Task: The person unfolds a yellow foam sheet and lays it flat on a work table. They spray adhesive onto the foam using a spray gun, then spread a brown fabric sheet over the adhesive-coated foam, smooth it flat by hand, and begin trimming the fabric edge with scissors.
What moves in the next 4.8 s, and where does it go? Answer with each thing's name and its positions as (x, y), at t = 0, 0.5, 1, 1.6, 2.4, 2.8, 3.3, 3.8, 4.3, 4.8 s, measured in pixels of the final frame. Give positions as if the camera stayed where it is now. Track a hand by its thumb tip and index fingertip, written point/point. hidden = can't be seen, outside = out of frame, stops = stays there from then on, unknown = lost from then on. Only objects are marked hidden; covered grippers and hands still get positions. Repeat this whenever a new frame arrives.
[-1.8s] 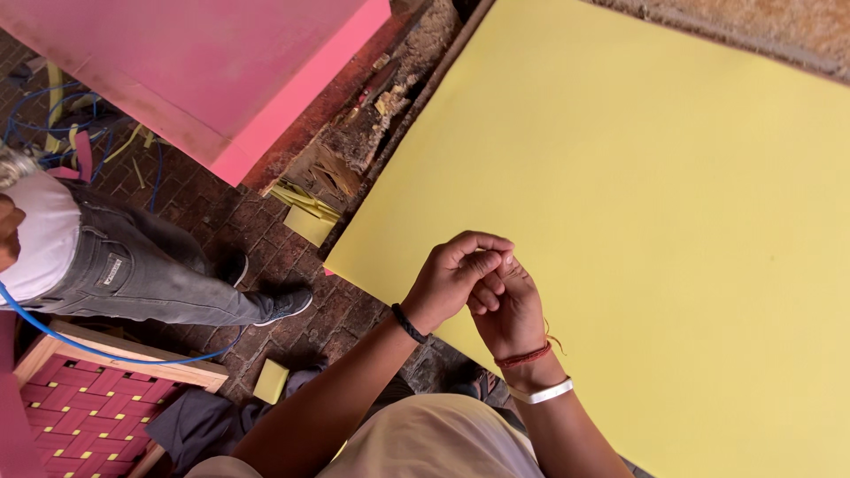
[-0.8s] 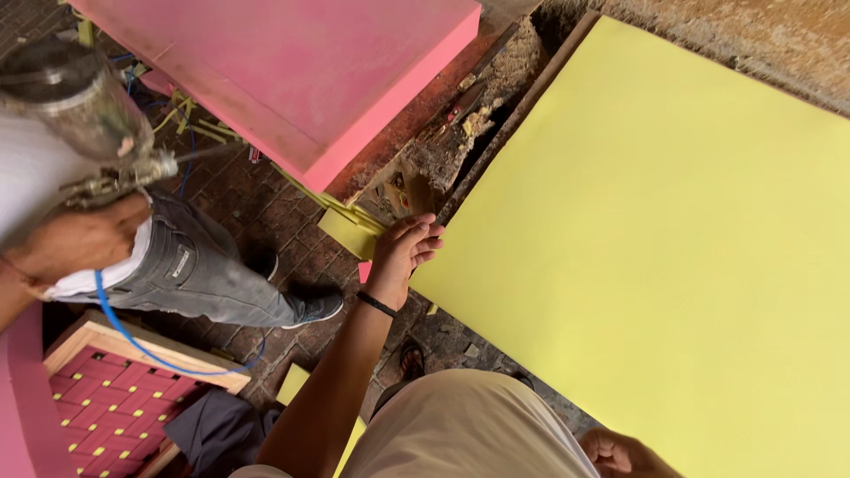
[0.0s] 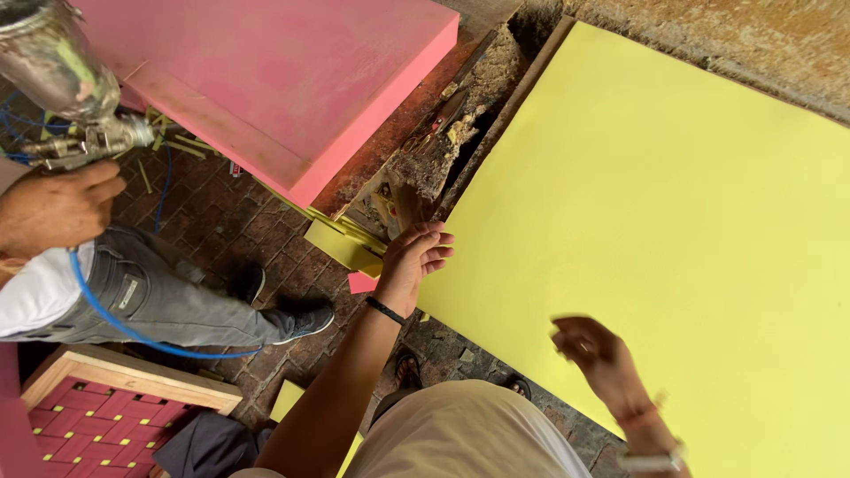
metal spray gun: (82, 106) (82, 106) (82, 106) (402, 196) (713, 150) (678, 120) (760, 72) outside outside outside
round metal spray gun lid: (21, 11) (21, 11) (21, 11) (419, 177) (827, 87) (756, 48) outside outside outside outside
blue air hose: (133, 335) (133, 335) (133, 335) (133, 335) (536, 327) (533, 321) (546, 298) (631, 332) (787, 401) outside
left hand: (433, 233)/(440, 228) (411, 250)/(418, 242) (402, 256)/(402, 243) (411, 226)/(362, 157) (500, 353)/(491, 369) (470, 346)/(458, 364) (461, 334)/(453, 351) (529, 327)/(515, 343) (705, 389)/(682, 411) (824, 458)/(801, 474)
right hand: (558, 342)/(554, 327) (498, 280)/(493, 281) (484, 279)/(480, 280) (399, 295)/(416, 265) (648, 183)/(645, 181) (634, 159)/(636, 158) (702, 104)/(708, 107) outside outside outside

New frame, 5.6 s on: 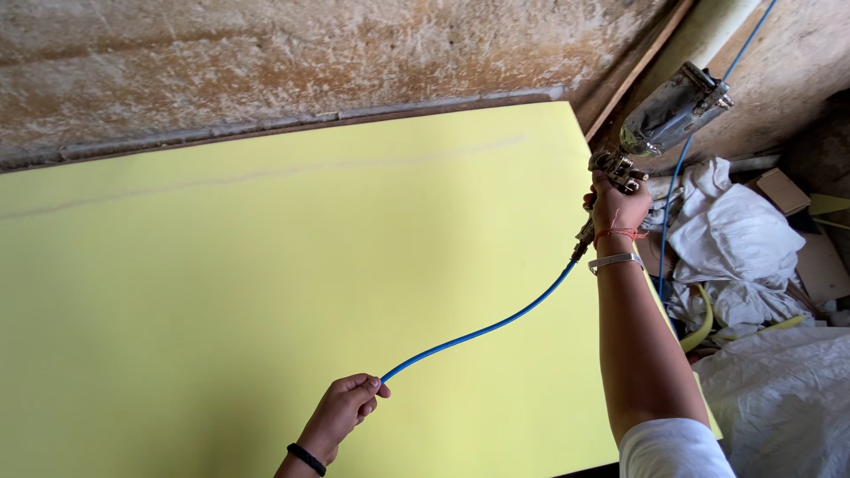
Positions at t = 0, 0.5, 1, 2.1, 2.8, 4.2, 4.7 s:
metal spray gun: (637, 146) (693, 223) (756, 401) (208, 446) outside outside outside
round metal spray gun lid: (707, 86) (758, 169) outside (176, 377) outside outside outside
blue air hose: (485, 329) (534, 384) outside outside outside outside outside
left hand: (375, 379)/(384, 400) (408, 388)/(414, 407) (430, 451)/(432, 470) outside outside outside outside
right hand: (598, 171)/(608, 172) (651, 247)/(658, 249) (709, 419)/(712, 421) outside outside outside outside

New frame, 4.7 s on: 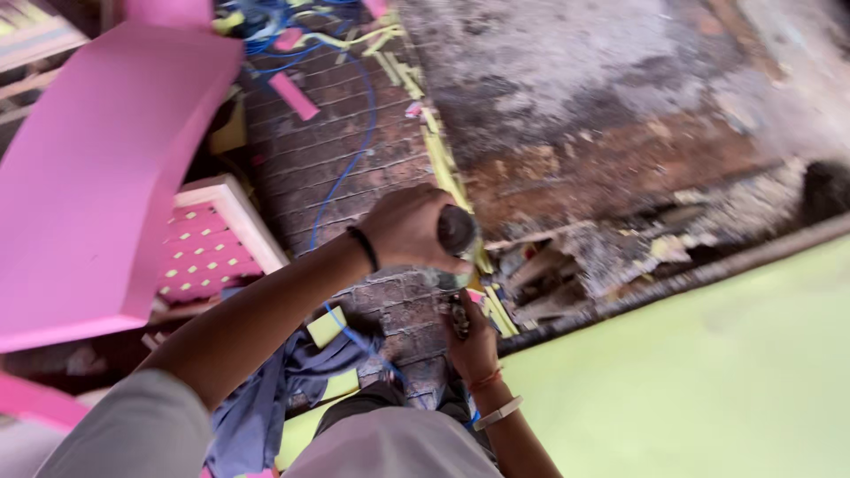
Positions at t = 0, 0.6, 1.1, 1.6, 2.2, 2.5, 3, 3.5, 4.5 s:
metal spray gun: (454, 272) (331, 229) (222, 255) (182, 228) (187, 181) (174, 195) (141, 226) (100, 277) (131, 307)
round metal spray gun lid: (456, 228) (301, 182) (151, 222) (104, 203) (128, 161) (110, 179) (70, 217) (12, 293) (174, 365)
blue air hose: (365, 345) (290, 300) (250, 301) (222, 279) (239, 238) (242, 244) (232, 262) (209, 292) (226, 276)
left hand: (462, 278)/(447, 220) (316, 217)/(292, 170) (175, 236)/(148, 223) (130, 203)/(89, 210) (158, 154)/(117, 173) (137, 165)/(95, 190) (96, 201)/(52, 228) (16, 274)/outside (182, 394)/(161, 380)
right hand: (444, 317)/(461, 292) (355, 270)/(363, 241) (274, 282)/(275, 256) (237, 256)/(228, 232) (238, 210)/(216, 187) (229, 219)/(204, 200) (204, 242)/(176, 226) (174, 278)/(142, 267) (171, 290)/(156, 300)

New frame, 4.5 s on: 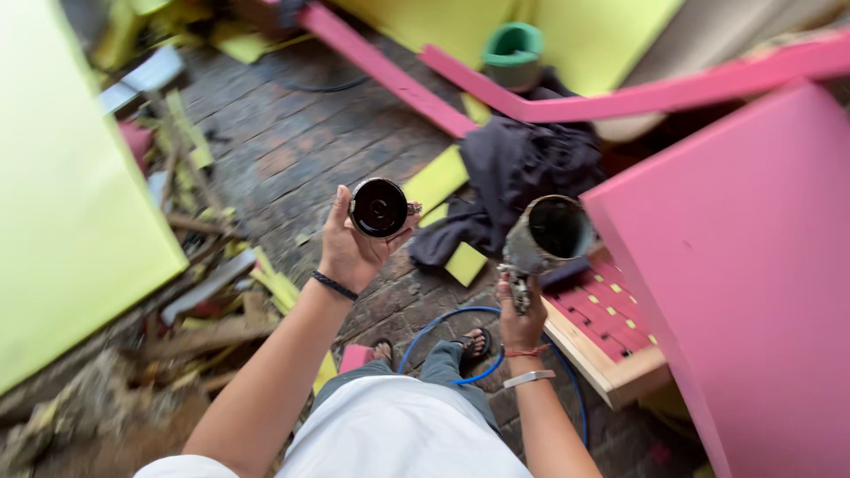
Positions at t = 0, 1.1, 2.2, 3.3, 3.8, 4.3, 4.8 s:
metal spray gun: (538, 248) (484, 302) outside outside outside outside outside
round metal spray gun lid: (380, 208) (143, 472) hidden hidden hidden hidden hidden
blue air hose: (452, 315) outside outside outside outside outside outside
left hand: (336, 187)/(390, 192) (169, 437)/(149, 442) outside/(648, 470) outside outside outside outside
right hand: (503, 281)/(521, 264) (449, 342)/(459, 323) outside outside outside outside outside

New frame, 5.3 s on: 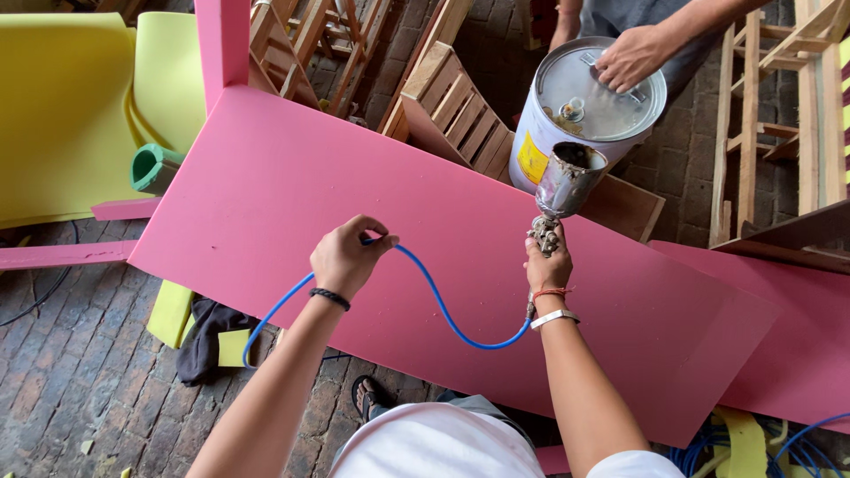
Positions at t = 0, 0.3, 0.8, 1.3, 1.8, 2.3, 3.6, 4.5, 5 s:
metal spray gun: (560, 199) (551, 198) (554, 183) (548, 178) (546, 178) (552, 184) (559, 199) stops
blue air hose: (449, 319) (449, 308) (455, 305) (456, 304) (456, 306) (460, 311) (467, 318) stops
left hand: (398, 238)/(381, 237) (399, 227)/(388, 229) (401, 228)/(388, 232) (399, 228)/(386, 234) (397, 230)/(383, 236) (404, 236)/(390, 240) (417, 252)/(401, 254) (413, 258)/(398, 259) (412, 262)/(396, 263)
right hand: (528, 240)/(550, 216) (522, 237)/(546, 214) (527, 225)/(548, 202) (523, 220)/(545, 196) (523, 220)/(545, 196) (528, 226)/(548, 203) (536, 237)/(560, 210) stops

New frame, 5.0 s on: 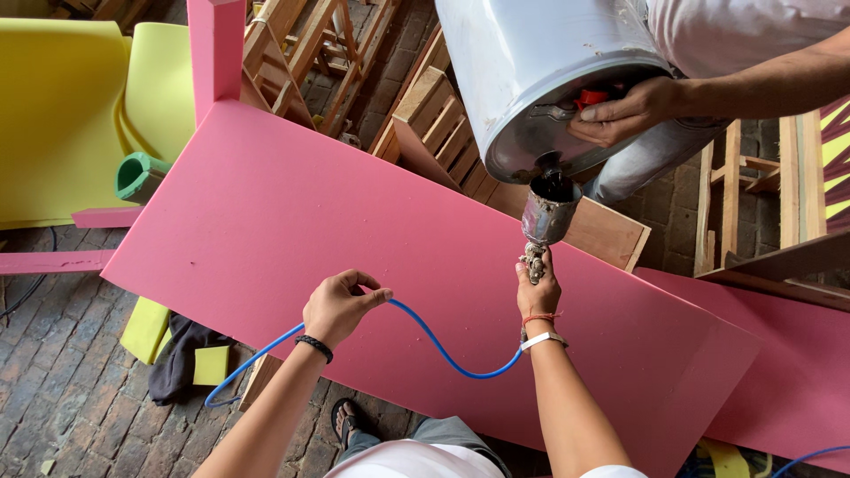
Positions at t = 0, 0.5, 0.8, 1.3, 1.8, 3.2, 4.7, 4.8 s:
metal spray gun: (545, 228) (552, 231) (566, 234) (473, 234) (203, 303) outside outside outside
blue air hose: (444, 351) (446, 358) (452, 366) (394, 395) outside outside outside outside
left hand: (391, 294)/(376, 294) (395, 301)/(378, 299) (395, 306)/(378, 304) (305, 362)/(294, 362) outside outside outside outside
right hand: (518, 265)/(544, 243) (522, 268)/(549, 248) (532, 269)/(562, 248) (450, 279)/(472, 246) (219, 357)/(210, 315) outside outside outside

